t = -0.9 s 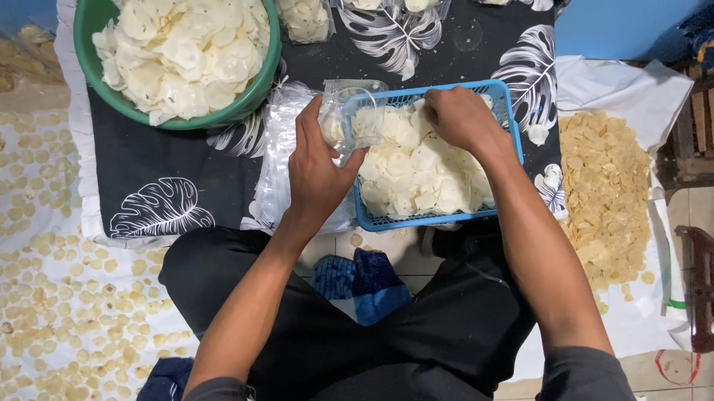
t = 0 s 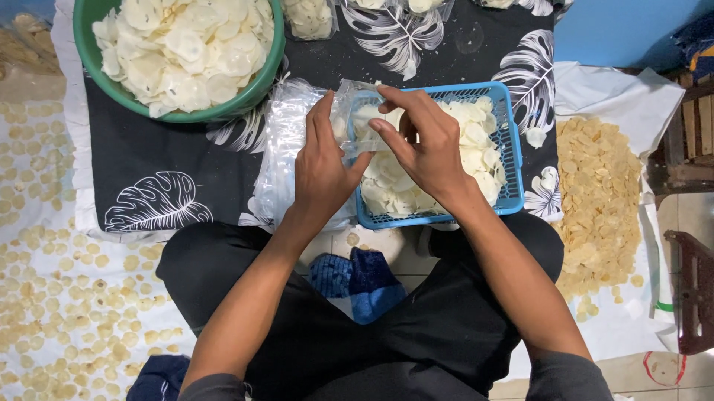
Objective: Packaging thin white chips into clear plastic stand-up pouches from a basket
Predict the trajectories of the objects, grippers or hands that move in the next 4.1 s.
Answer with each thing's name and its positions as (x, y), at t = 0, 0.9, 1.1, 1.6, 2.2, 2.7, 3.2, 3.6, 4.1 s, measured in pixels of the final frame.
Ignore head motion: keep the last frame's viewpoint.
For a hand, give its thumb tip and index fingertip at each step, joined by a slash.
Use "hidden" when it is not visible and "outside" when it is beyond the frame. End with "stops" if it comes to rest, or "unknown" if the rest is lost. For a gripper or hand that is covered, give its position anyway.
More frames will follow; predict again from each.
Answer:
clear plastic stand-up pouch: (357, 118) (334, 104) (335, 103) (349, 113) (359, 116) (365, 118) (365, 123) (324, 100) (339, 107)
thin white chip: (367, 120) (326, 119) (326, 119) (331, 128) hidden hidden hidden hidden hidden
thin white chip: hidden (405, 138) (405, 123) (400, 89) (372, 124) (367, 123) (368, 123) (322, 117) (330, 127)
left hand: (366, 153)/(333, 93) (357, 139)/(295, 90) (359, 140)/(298, 90) (364, 153)/(310, 96) (367, 152)/(324, 93) (368, 152)/(327, 95) (359, 148)/(318, 89) (352, 135)/(290, 88) (357, 146)/(302, 92)
right hand: (376, 113)/(376, 89) (408, 148)/(407, 144) (416, 129)/(417, 122) (412, 101)/(416, 99) (406, 101)/(395, 91) (412, 99)/(407, 88) (414, 97)/(407, 86) (411, 162)/(407, 137) (420, 130)/(415, 118)

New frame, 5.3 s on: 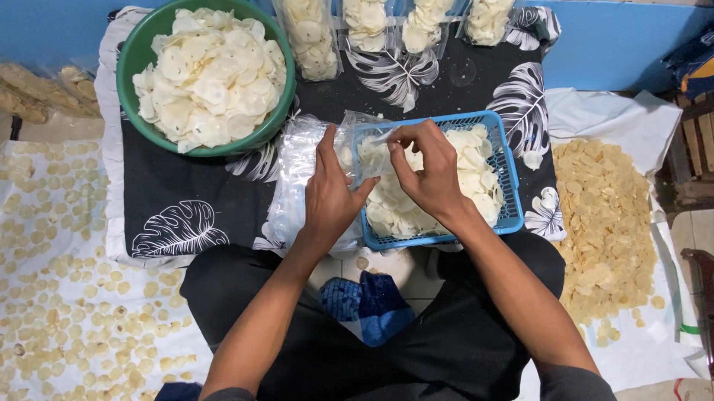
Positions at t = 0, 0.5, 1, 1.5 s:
clear plastic stand-up pouch: (363, 148) (357, 141) (318, 122) (332, 141)
thin white chip: (345, 158) (341, 154) (319, 141) (328, 149)
thin white chip: (374, 151) (370, 151) (322, 144) (329, 150)
left hand: (373, 182)/(333, 128) (368, 174)/(324, 126) (353, 154)/(289, 122) (351, 169)/(305, 130)
right hand: (396, 138)/(390, 136) (411, 131)/(392, 136) (407, 167)/(402, 152) (390, 180)/(383, 163)

